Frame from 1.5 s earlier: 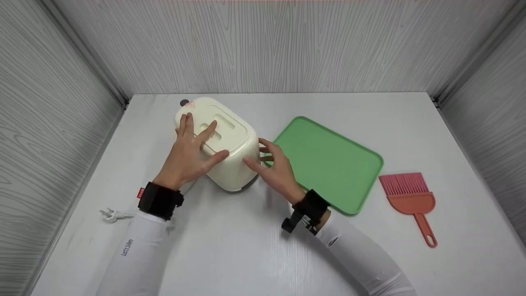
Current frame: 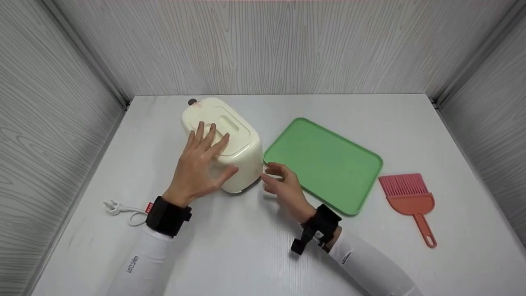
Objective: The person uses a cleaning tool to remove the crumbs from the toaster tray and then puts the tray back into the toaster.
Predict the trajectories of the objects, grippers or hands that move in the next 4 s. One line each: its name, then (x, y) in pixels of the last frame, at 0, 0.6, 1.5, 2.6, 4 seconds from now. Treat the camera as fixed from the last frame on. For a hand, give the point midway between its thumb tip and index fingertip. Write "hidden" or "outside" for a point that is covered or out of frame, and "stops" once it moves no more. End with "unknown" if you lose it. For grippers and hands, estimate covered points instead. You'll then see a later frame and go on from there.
right hand: (261, 165) (260, 177) (253, 174) stops

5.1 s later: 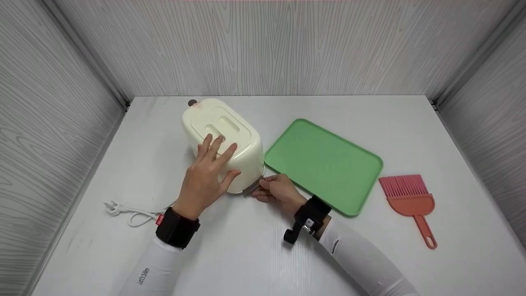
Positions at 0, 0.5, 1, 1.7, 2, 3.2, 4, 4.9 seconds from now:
metal crumb tray with gray handle: (251, 187) (255, 189) (256, 189) (258, 191) (259, 192) (263, 196) (267, 199) (269, 200)
right hand: (255, 180) (259, 184) (261, 183) (263, 185) (266, 188) (275, 195) (281, 200) (286, 205)

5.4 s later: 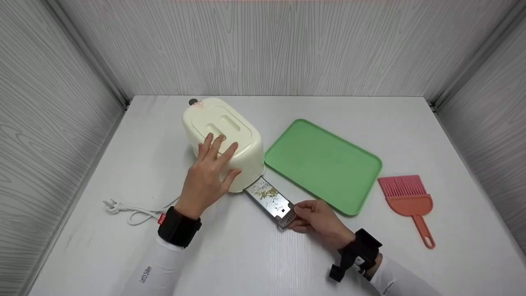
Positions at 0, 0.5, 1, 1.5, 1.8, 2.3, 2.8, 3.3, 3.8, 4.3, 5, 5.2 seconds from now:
metal crumb tray with gray handle: (271, 201) (273, 203) (278, 206) (286, 210) (292, 208) (300, 199) (307, 186) (312, 174) (313, 162) (311, 156) stops
right hand: (289, 206) (293, 210) (299, 213) (309, 217) (314, 217) (322, 210) (326, 199) (331, 186) (331, 175) (330, 169) stops

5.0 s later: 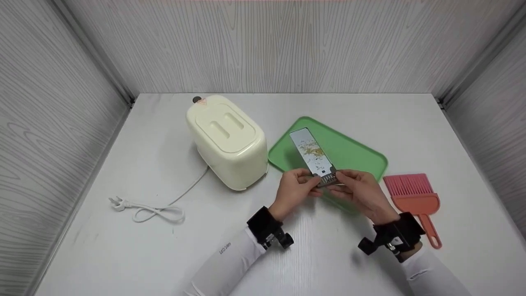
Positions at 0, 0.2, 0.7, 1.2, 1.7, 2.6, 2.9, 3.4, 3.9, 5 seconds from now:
metal crumb tray with gray handle: (313, 156) (314, 156) (318, 157) (322, 160) stops
right hand: (332, 169) (332, 168) (330, 169) (326, 174) (325, 174) (352, 172) (371, 175) (414, 187) (431, 207) (422, 219)

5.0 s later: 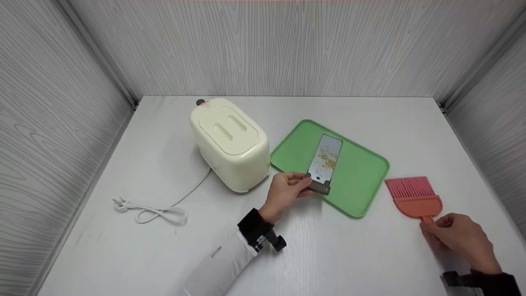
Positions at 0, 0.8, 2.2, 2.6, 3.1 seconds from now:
metal crumb tray with gray handle: (325, 164) (324, 164) (315, 160) (319, 159) (313, 160)
orange hand brush with pink bristles: (417, 205) (424, 192) (386, 150) (368, 144) (348, 140)
left hand: (307, 175) (307, 176) (299, 169) stops
right hand: (424, 223) (434, 202) (401, 161) (384, 153) (363, 147)

